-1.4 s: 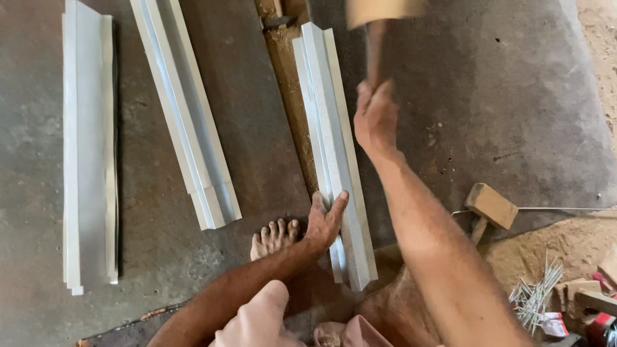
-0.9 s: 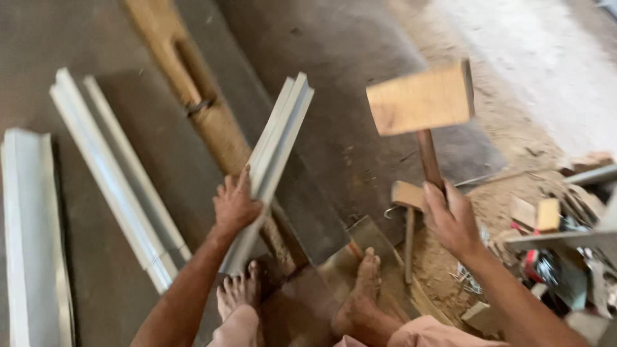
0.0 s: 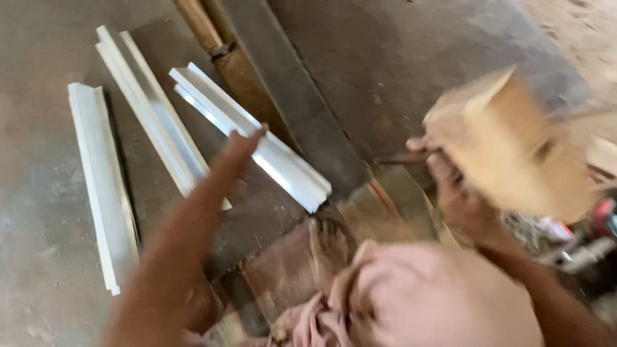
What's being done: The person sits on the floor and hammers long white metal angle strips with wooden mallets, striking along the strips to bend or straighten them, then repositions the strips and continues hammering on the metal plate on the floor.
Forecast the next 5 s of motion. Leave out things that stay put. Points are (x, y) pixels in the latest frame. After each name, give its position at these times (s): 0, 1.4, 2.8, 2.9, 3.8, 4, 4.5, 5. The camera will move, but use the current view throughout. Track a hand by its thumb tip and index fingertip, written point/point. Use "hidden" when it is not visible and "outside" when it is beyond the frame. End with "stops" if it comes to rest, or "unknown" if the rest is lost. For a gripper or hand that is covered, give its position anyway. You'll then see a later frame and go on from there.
large wooden mallet: (501, 154) (339, 100) (386, 129) (375, 137) (408, 151) (381, 124) (335, 102) (353, 57)
folded white metal strip: (251, 138) (249, 150) (253, 64) (265, 81) (286, 109) (288, 110) (284, 109) (287, 117)
left hand: (268, 131)/(242, 135) (252, 134)/(211, 138) (263, 56)/(217, 32) (266, 66)/(228, 46) (276, 82)/(252, 72) (275, 85)/(257, 79) (279, 96)/(264, 95) (286, 110)/(271, 111)
right hand: (431, 159)/(424, 150) (339, 154)/(347, 162) (363, 185)/(364, 188) (369, 196)/(373, 199) (361, 189)/(370, 191) (360, 181)/(372, 182) (339, 147)/(351, 150) (324, 108)/(336, 112)

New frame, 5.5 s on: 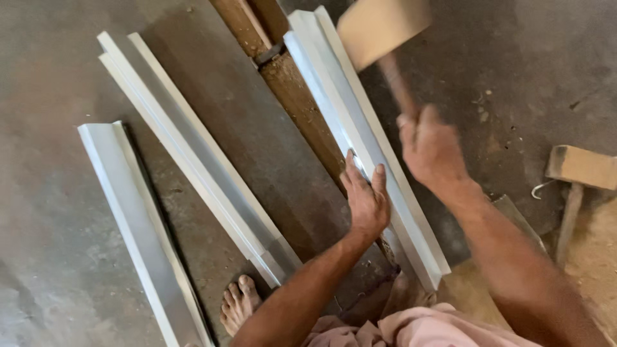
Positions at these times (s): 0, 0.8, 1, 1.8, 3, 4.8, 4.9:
large wooden mallet: (386, 39) (461, 62) (452, 63) (469, 65) hidden (541, 238) (458, 192)
folded white metal strip: (366, 149) (180, 136) (193, 157) (190, 85) (202, 96) stops
folded white metal strip: (198, 159) (198, 159) (198, 159) (274, 189) stops
folded white metal strip: (145, 241) (145, 241) (145, 241) (145, 241) (137, 237) (359, 135) (361, 138)
left hand: (381, 167)/(348, 153) (219, 143)/(174, 133) (230, 172)/(180, 161) (210, 114)/(165, 95) (173, 248)/(105, 224) (317, 61)/(294, 60) (329, 69)/(285, 61)
right hand: (412, 112)/(426, 113) (440, 144)/(436, 152) (440, 141)/(434, 152) (441, 144)/(433, 153) (423, 162)/(421, 171) (476, 261)/(488, 263) (474, 256)/(487, 255)

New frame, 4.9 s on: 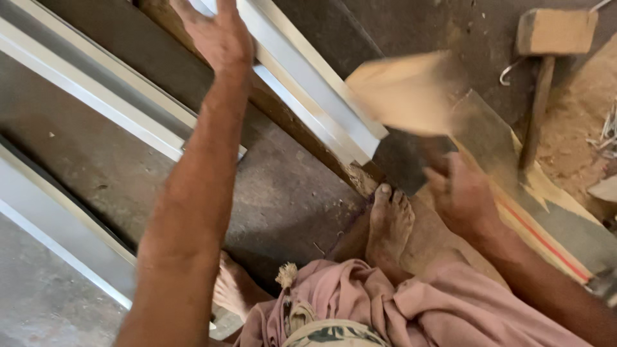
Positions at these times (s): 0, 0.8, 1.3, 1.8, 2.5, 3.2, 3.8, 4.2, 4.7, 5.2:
large wooden mallet: (413, 104) (466, 53) outside outside outside outside (437, 90) (434, 148) (529, 125) (431, 37)
folded white metal strip: (284, 67) (284, 77) (287, 77) (300, 87) (313, 99) outside (277, 55) (292, 72) (300, 67) (295, 68)
left hand: outside (249, 28)/(222, 30) (275, 50)/(244, 53) (294, 70)/(262, 69) (303, 89)/(270, 87) (299, 0)/outside (273, 28)/(201, 18) (263, 23)/(201, 10) (248, 18)/(216, 8) (279, 40)/(244, 38)
right hand: (438, 170)/(451, 166) (422, 127)/(432, 129) (392, 91)/(406, 85) (353, 49)/(369, 38) (310, 4)/(341, 3) (559, 73)/(531, 101) (451, 162)/(461, 163) (469, 199)/(470, 193) (470, 172)/(475, 163) (434, 134)/(445, 128)

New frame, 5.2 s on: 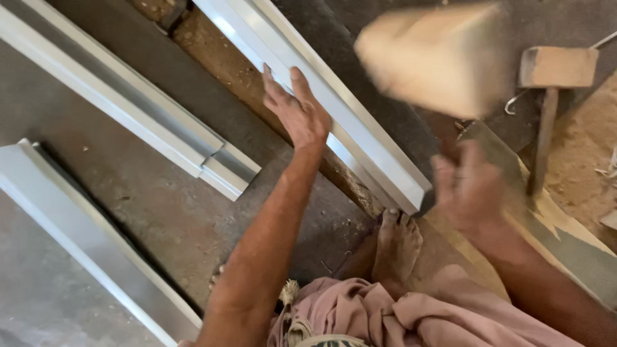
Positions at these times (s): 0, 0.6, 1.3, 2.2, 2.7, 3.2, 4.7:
large wooden mallet: (439, 72) (372, 18) outside outside outside hidden outside
folded white metal strip: (308, 96) (311, 100) (329, 119) (70, 81) (90, 96) stops
folded white metal strip: (96, 246) (96, 246) (96, 246) (96, 246) (96, 246) (97, 263) outside
left hand: (295, 72)/(262, 68) (318, 90)/(282, 86) (337, 113)/(296, 107) (109, 60)/(33, 53) (127, 223)/(47, 190) (131, 265)/(40, 258) outside
right hand: (441, 163)/(452, 157) (403, 113)/(419, 108) (353, 45)/(375, 45) (386, 84)/(386, 95) (393, 88)/(391, 103) (383, 93)/(383, 110) (398, 108)/(396, 116)

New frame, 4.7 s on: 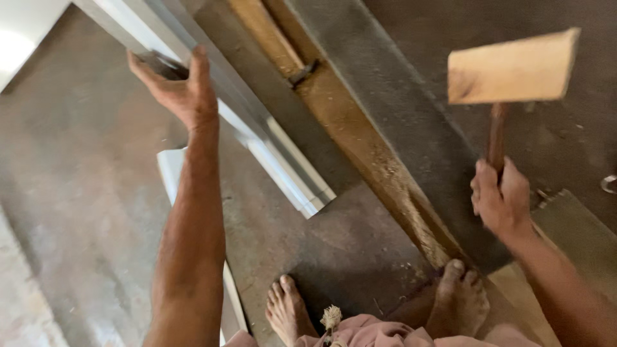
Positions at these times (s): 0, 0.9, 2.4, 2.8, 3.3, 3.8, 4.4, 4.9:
large wooden mallet: (509, 79) (527, 235) (481, 73) (528, 29) (386, 31) (446, 2) outside (500, 146)
folded white metal strip: (188, 67) (389, 137) (389, 143) (392, 146) (403, 153) (380, 137) (388, 80) (375, 109)
left hand: (198, 50)/(130, 43) (364, 101)/(353, 98) (418, 159)/(393, 155) (423, 172)/(402, 168) (434, 180)/(408, 183) (422, 166)/(356, 152) (393, 93)/(337, 84) (396, 130)/(346, 100)
right hand: (481, 166)/(478, 174) (518, 273)/(532, 265) (480, 161)/(492, 159) (473, 114)/(479, 114) (414, 95)/(438, 89) (458, 72)/(469, 77) outside/(610, 187) (508, 225)/(522, 225)

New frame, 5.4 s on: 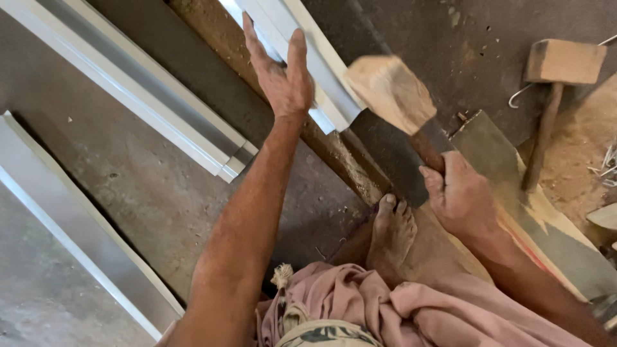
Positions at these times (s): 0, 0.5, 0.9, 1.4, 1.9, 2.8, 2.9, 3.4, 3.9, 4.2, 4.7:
large wooden mallet: (395, 101) (474, 75) (383, 39) (376, 35) outside outside outside outside outside outside outside
folded white metal strip: (284, 43) (293, 53) (295, 56) (292, 52) (306, 75) (325, 95) (327, 98) (235, 71) (82, 53) stops
left hand: (298, 43)/(247, 18) (312, 59)/(269, 45) (331, 83)/(286, 70) (301, 46)/(238, 21) (338, 94)/(278, 70) (357, 124)/(298, 95) (357, 126)/(298, 97) (279, 90)/(212, 64) (110, 44)/(55, 43) (101, 214)/(17, 190) (117, 232)/(34, 218)
right hand: (426, 175)/(441, 168) (430, 148)/(446, 137) (411, 128)/(428, 126) (409, 129)/(425, 131) (426, 90)/(428, 91) outside outside (367, 40)/(378, 44) (366, 63)/(372, 77) (374, 60)/(376, 78) (368, 66)/(378, 76)

